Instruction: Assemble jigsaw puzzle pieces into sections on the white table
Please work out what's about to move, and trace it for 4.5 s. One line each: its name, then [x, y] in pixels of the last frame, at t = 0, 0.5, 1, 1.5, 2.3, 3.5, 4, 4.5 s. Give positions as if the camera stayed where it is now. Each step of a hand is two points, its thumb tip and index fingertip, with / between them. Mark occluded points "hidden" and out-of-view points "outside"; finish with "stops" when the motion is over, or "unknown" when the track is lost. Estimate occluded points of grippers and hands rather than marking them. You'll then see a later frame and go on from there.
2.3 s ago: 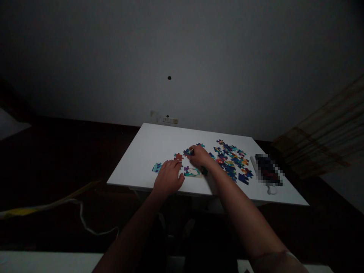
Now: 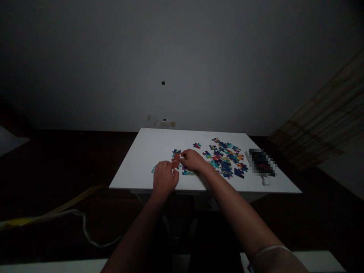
blue and red puzzle piece: [177, 154] [177, 154] [177, 154] [177, 154] [174, 152] [173, 151] [173, 150] [172, 148]
left hand: [174, 170]/[175, 166] [174, 170]/[173, 160] [173, 169]/[173, 160] [171, 170]/[172, 158] [176, 152]/[180, 151] [177, 153]/[178, 149] [177, 152]/[177, 149] [176, 149]/[177, 147]

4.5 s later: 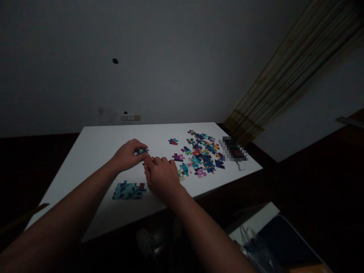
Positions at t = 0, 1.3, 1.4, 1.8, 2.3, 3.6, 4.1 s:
orange and blue puzzle piece: hidden hidden hidden [229, 157] [220, 152] [154, 157] [152, 158]
left hand: [148, 153]/[148, 150] [146, 151]/[144, 147] [147, 151]/[144, 147] [146, 151]/[144, 147] [146, 152]/[144, 150] [148, 181]/[147, 156] [148, 180]/[146, 158]
right hand: [146, 167]/[147, 160] [139, 180]/[144, 168] [138, 180]/[144, 168] [194, 153]/[189, 149] [218, 156]/[221, 153] [156, 153]/[151, 154] [155, 155]/[150, 158]

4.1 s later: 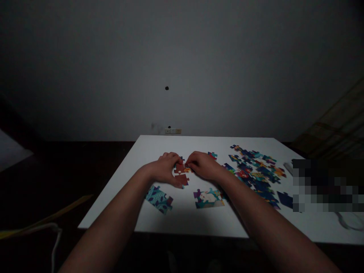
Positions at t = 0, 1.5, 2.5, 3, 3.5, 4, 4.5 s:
blue and red puzzle piece: [179, 166] [180, 163] [179, 159] [179, 158] [179, 161] [180, 161] [180, 164]
left hand: [181, 189]/[182, 166] [180, 187]/[181, 166] [180, 164]/[179, 163] [181, 165]/[179, 163] [184, 165]/[180, 163] [185, 165]/[181, 161] [185, 173]/[185, 172]
right hand: [190, 165]/[185, 166] [188, 184]/[185, 182] [186, 177]/[181, 173] [183, 176]/[180, 171] [197, 154]/[189, 151] [261, 160]/[259, 161] [261, 166]/[257, 164]

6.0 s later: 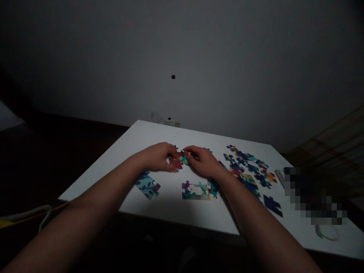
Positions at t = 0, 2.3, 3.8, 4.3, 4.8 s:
multicolored teal puzzle piece: [184, 159] [182, 161] [222, 140] [266, 157] hidden
left hand: [176, 171]/[177, 164] [179, 168]/[181, 168] [179, 159]/[179, 162] stops
right hand: [186, 155]/[181, 152] [184, 161]/[182, 155] [219, 135]/[205, 134] [268, 161]/[263, 159] [273, 180]/[263, 168]

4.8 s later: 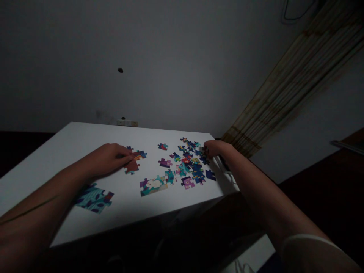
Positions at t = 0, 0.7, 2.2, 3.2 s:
yellow and teal puzzle piece: [207, 155] [156, 149] [140, 157] [143, 161]
left hand: [134, 160]/[134, 163] [132, 175]/[137, 165] [137, 169]/[141, 156] [135, 169]/[142, 156]
right hand: [211, 159]/[205, 153] [162, 152]/[160, 145] [143, 156]/[144, 154] [147, 163]/[147, 163]

